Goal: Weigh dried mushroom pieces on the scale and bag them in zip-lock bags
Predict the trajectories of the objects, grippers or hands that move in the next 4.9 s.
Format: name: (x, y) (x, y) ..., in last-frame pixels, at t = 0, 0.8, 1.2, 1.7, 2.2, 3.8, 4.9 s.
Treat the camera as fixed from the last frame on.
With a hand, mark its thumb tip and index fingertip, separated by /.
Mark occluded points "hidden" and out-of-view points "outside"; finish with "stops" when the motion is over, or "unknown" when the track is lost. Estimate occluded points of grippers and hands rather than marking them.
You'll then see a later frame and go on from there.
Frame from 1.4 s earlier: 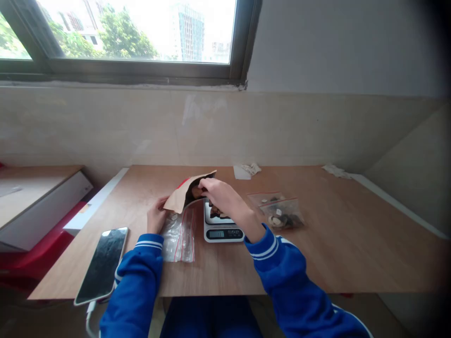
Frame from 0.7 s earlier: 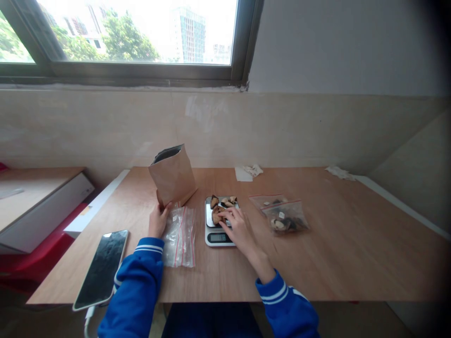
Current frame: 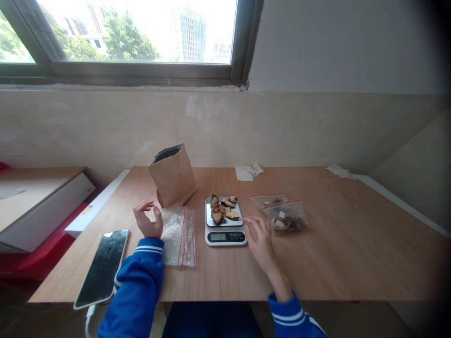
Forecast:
brown paper pouch: (173, 177) (173, 177) (173, 177) (173, 177) (173, 177) (173, 177) (186, 204)
pale dried mushroom slice: (231, 215) (231, 215) (231, 214) (230, 214) (250, 222) (255, 228) (255, 228)
left hand: (157, 208)/(152, 203) (188, 238)/(188, 229) (187, 238)/(189, 229) (187, 238)/(188, 230) (188, 238)/(188, 230) (172, 215)/(159, 204) (174, 207)/(174, 199)
right hand: (248, 228)/(241, 220) (249, 229)/(241, 221) (227, 218)/(223, 208) (239, 218)/(236, 218) (256, 228)/(257, 228) (260, 232)/(257, 231) (191, 212)/(182, 209)

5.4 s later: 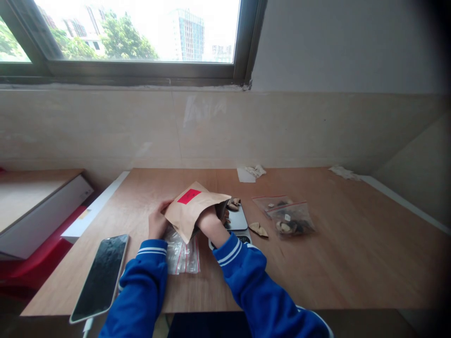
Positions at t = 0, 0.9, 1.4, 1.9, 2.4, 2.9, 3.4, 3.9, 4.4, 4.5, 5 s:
brown paper pouch: (190, 207) (171, 179) (174, 177) stops
clear zip-lock bag with red seal: (182, 253) (182, 253) (182, 253) (171, 248) (187, 249) (190, 248) (192, 227) (187, 219) (190, 219) stops
dark-edged dried mushroom slice: (217, 203) (217, 203) (217, 203) (217, 203) (217, 203) (217, 203) (217, 203) (214, 201) (258, 221) stops
left hand: (174, 211)/(174, 202) (172, 206)/(166, 205) (158, 207)/(147, 200) (185, 242)/(183, 229) (179, 247)/(182, 226) (187, 238)/(183, 227) (161, 219)/(162, 215) (175, 219)/(170, 219) (171, 220)/(167, 219) stops

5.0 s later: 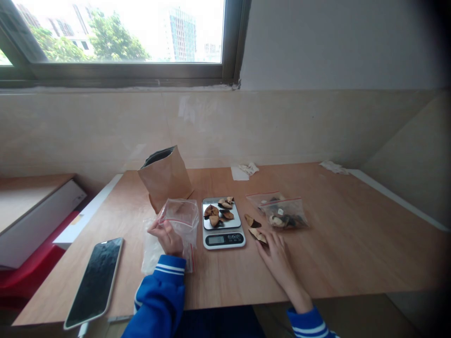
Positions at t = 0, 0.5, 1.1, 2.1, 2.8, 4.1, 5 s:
clear zip-lock bag with red seal: (179, 222) (180, 222) (179, 222) (180, 222) (180, 222) (165, 241) (173, 245)
pale dried mushroom slice: (258, 236) (259, 237) (231, 209) (211, 201) stops
cream and black dried mushroom piece: (226, 203) (226, 203) (226, 203) (226, 203) (226, 203) (243, 207) hidden
left hand: (165, 222)/(160, 222) (165, 222)/(160, 222) (165, 221)/(160, 222) (165, 221)/(160, 220) (165, 222)/(161, 221) (147, 235)/(139, 233) unknown
right hand: (260, 243)/(258, 231) (259, 243)/(257, 234) (236, 216)/(233, 211) (263, 234)/(256, 230) (263, 235)/(256, 233) (247, 210)/(244, 206) (222, 195)/(221, 194)

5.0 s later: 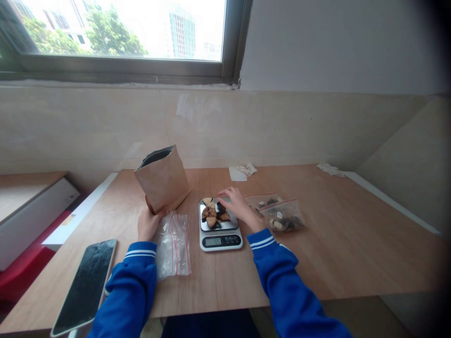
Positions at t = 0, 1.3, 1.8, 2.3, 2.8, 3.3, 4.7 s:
brown paper pouch: hidden (175, 203) (161, 182) stops
clear zip-lock bag with red seal: (171, 246) (171, 246) (171, 246) (168, 244) (186, 233) (183, 223) (186, 224)
small brown dried mushroom slice: (223, 217) (223, 217) (223, 217) (223, 217) (223, 217) (223, 217) (184, 228)
right hand: (220, 196)/(218, 195) (186, 204)/(176, 209) (183, 256)/(182, 248) (176, 250)/(168, 248) (219, 229)/(216, 220) (228, 221)/(222, 216) (217, 210)/(210, 204)

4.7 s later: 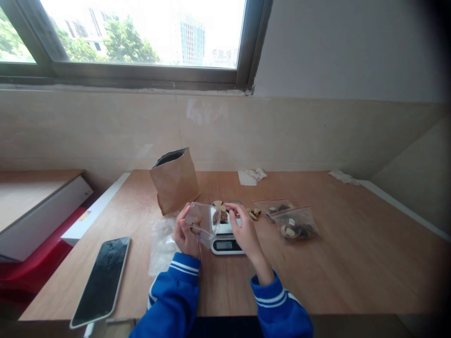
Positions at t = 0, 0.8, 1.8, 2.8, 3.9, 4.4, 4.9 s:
clear zip-lock bag with red seal: (199, 224) (198, 225) (193, 226) (202, 224) (235, 248) (243, 249) (236, 252)
pale dried mushroom slice: (218, 204) (220, 207) (205, 218) (214, 222) hidden hidden hidden
rounded brown dried mushroom piece: (224, 216) (203, 223) hidden hidden hidden hidden hidden
left hand: (182, 221)/(189, 208) (179, 222)/(185, 208) (168, 219)/(174, 207) (172, 223)/(177, 208) (199, 233)/(204, 233) (212, 237)/(220, 229) (202, 234)/(206, 231)
right hand: (230, 212)/(223, 206) (230, 212)/(217, 201) (228, 205)/(226, 198) (216, 232)/(223, 211) (267, 232)/(249, 216) (264, 228)/(252, 217) (261, 239)/(249, 228)

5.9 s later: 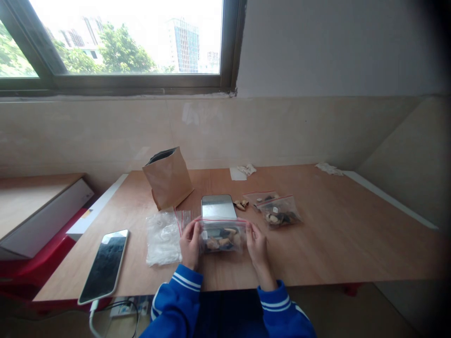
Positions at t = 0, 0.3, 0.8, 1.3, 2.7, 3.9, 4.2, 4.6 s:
left hand: (200, 224)/(201, 219) (199, 224)/(198, 223) (200, 224)/(199, 223) (200, 225)/(201, 223) (208, 229)/(207, 229) stops

